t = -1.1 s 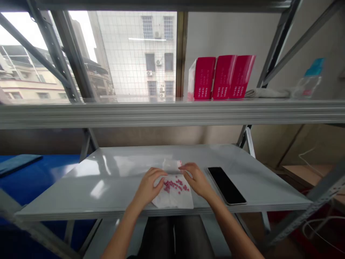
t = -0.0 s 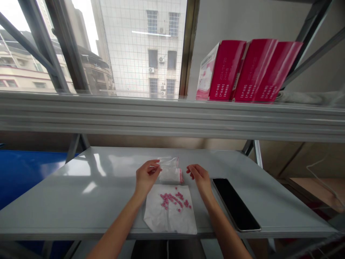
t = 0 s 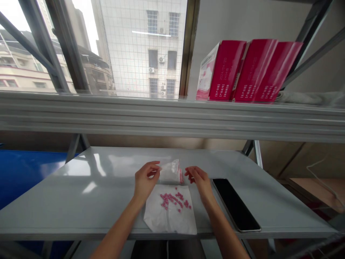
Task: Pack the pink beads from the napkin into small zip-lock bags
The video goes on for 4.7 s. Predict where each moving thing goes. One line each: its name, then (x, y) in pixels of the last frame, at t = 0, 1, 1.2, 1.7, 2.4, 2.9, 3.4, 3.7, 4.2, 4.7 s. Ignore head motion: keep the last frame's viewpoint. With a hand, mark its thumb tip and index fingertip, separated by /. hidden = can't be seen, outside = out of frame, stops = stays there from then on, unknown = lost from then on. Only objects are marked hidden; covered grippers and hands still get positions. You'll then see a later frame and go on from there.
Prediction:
small clear zip-lock bag: (169, 170) (157, 228) (157, 239) outside outside outside (164, 242) stops
left hand: (158, 170)/(159, 172) (144, 238)/(147, 235) (159, 245)/outside outside outside/(175, 247) outside/(175, 239) (173, 250)/(168, 226) (174, 245)/(168, 223) (172, 242)/(167, 221) (172, 241)/(167, 221)
right hand: (188, 169)/(185, 175) (158, 234)/(163, 236) (151, 252)/(156, 254) outside outside (168, 252)/(182, 250) (183, 211)/(182, 215) (182, 209)/(180, 211) (173, 209)/(169, 211) (171, 206)/(168, 209)

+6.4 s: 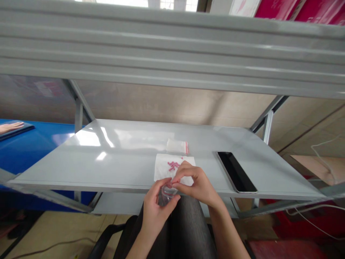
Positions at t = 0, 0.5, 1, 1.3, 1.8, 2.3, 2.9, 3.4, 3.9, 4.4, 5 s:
small clear zip-lock bag: (168, 194) (168, 194) (168, 194) (168, 193) (172, 197) (178, 204) (172, 201) (170, 206) (159, 209) (123, 183) (139, 169)
few pink beads: hidden hidden hidden hidden hidden (185, 210) hidden hidden hidden (147, 178) (143, 171)
left hand: (176, 194)/(171, 181) (175, 194)/(171, 181) (175, 194)/(171, 181) (175, 192)/(171, 180) (174, 200)/(167, 178) (167, 197)/(168, 195) (159, 196)/(162, 192) (159, 197)/(163, 213) (150, 196)/(149, 209) (129, 158)/(135, 157) (148, 147)/(146, 144)
right hand: (171, 183)/(172, 185) (170, 168)/(169, 170) (172, 169)/(171, 169) (171, 187)/(169, 189) (181, 196)/(179, 200) (186, 192)/(185, 189) (185, 193)/(194, 196) (177, 200)/(185, 208) (172, 199)/(182, 211) (143, 159)/(151, 158) (181, 141)/(176, 140)

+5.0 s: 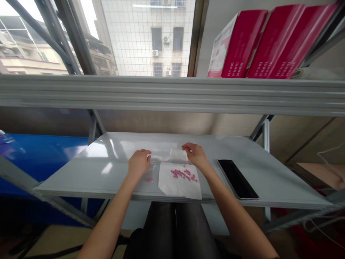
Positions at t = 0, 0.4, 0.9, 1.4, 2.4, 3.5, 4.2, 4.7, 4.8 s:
small clear zip-lock bag: hidden (180, 157) (181, 157) (181, 178) (184, 164) (182, 211) (184, 217) (179, 212) (180, 209)
left hand: (154, 156)/(153, 153) (179, 156)/(179, 153) (174, 150)/(176, 151) (170, 177)/(175, 178) (168, 168)/(175, 153) (178, 215)/(177, 228) (190, 236)/(188, 197) (188, 218)/(187, 200) (189, 216)/(186, 197)
right hand: (184, 150)/(180, 150) (186, 161)/(181, 160) (200, 155)/(195, 157) (190, 180)/(192, 183) (202, 165)/(200, 153) (178, 216)/(184, 225) (190, 218)/(194, 222) (190, 202)/(196, 213) (195, 191)/(200, 203)

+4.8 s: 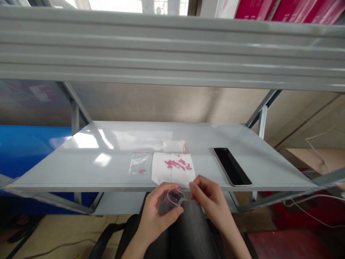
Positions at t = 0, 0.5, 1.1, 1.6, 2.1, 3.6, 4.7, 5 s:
right hand: (189, 181)/(193, 193) (194, 169)/(191, 171) (184, 191)/(180, 193) (187, 169)/(187, 171) (183, 183)/(181, 184) (181, 186)/(178, 187) (176, 189)/(175, 191) (177, 192)/(175, 195)

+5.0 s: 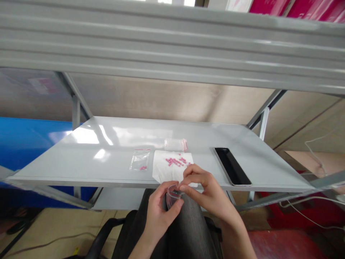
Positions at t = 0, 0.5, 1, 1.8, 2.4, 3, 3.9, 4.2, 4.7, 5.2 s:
small clear zip-lock bag: (174, 197) (173, 198) (170, 194) (174, 200) (143, 183) (140, 158) stops
small clear zip-lock bag: hidden hidden hidden hidden hidden (169, 141) (177, 150) (174, 178) (173, 191) (173, 199)
few pink beads: hidden (166, 207) (166, 199) (170, 205) (135, 198) hidden hidden hidden hidden hidden
left hand: (180, 198)/(177, 185) (166, 190)/(166, 185) (159, 186)/(158, 196) (164, 193)/(168, 203) (133, 167)/(135, 172) (161, 144)/(161, 140) (169, 147)/(171, 148) (157, 184)/(164, 181) (172, 191)/(168, 202) (174, 205)/(169, 221)
right hand: (178, 189)/(176, 192) (182, 192)/(179, 194) (180, 186)/(192, 183) (182, 196)/(188, 199) (150, 168)/(157, 165) (174, 141)/(173, 141) (195, 146)/(186, 154) (185, 177)/(185, 184) (172, 193)/(177, 198) (171, 207)/(177, 212)

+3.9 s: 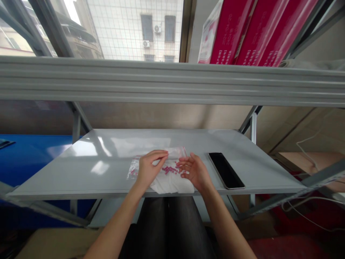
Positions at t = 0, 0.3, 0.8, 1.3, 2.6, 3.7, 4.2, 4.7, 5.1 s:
small clear zip-lock bag: (174, 158) (171, 185) (170, 197) (171, 206) (169, 207) (163, 211) (166, 197) (174, 201) (174, 200)
left hand: (166, 155)/(168, 156) (155, 192)/(162, 189) (169, 197)/(165, 209) (171, 211)/(167, 228) (174, 218)/(174, 192) (177, 228)/(175, 191) (172, 202)/(170, 183) (182, 207)/(174, 188) (181, 202)/(176, 186)
right hand: (189, 153)/(182, 161) (180, 183)/(182, 190) (170, 200)/(175, 204) (169, 214)/(175, 219) (187, 207)/(182, 203) (179, 216)/(166, 227) (192, 182)/(188, 180) (187, 172)/(187, 175) (179, 191)/(177, 191)

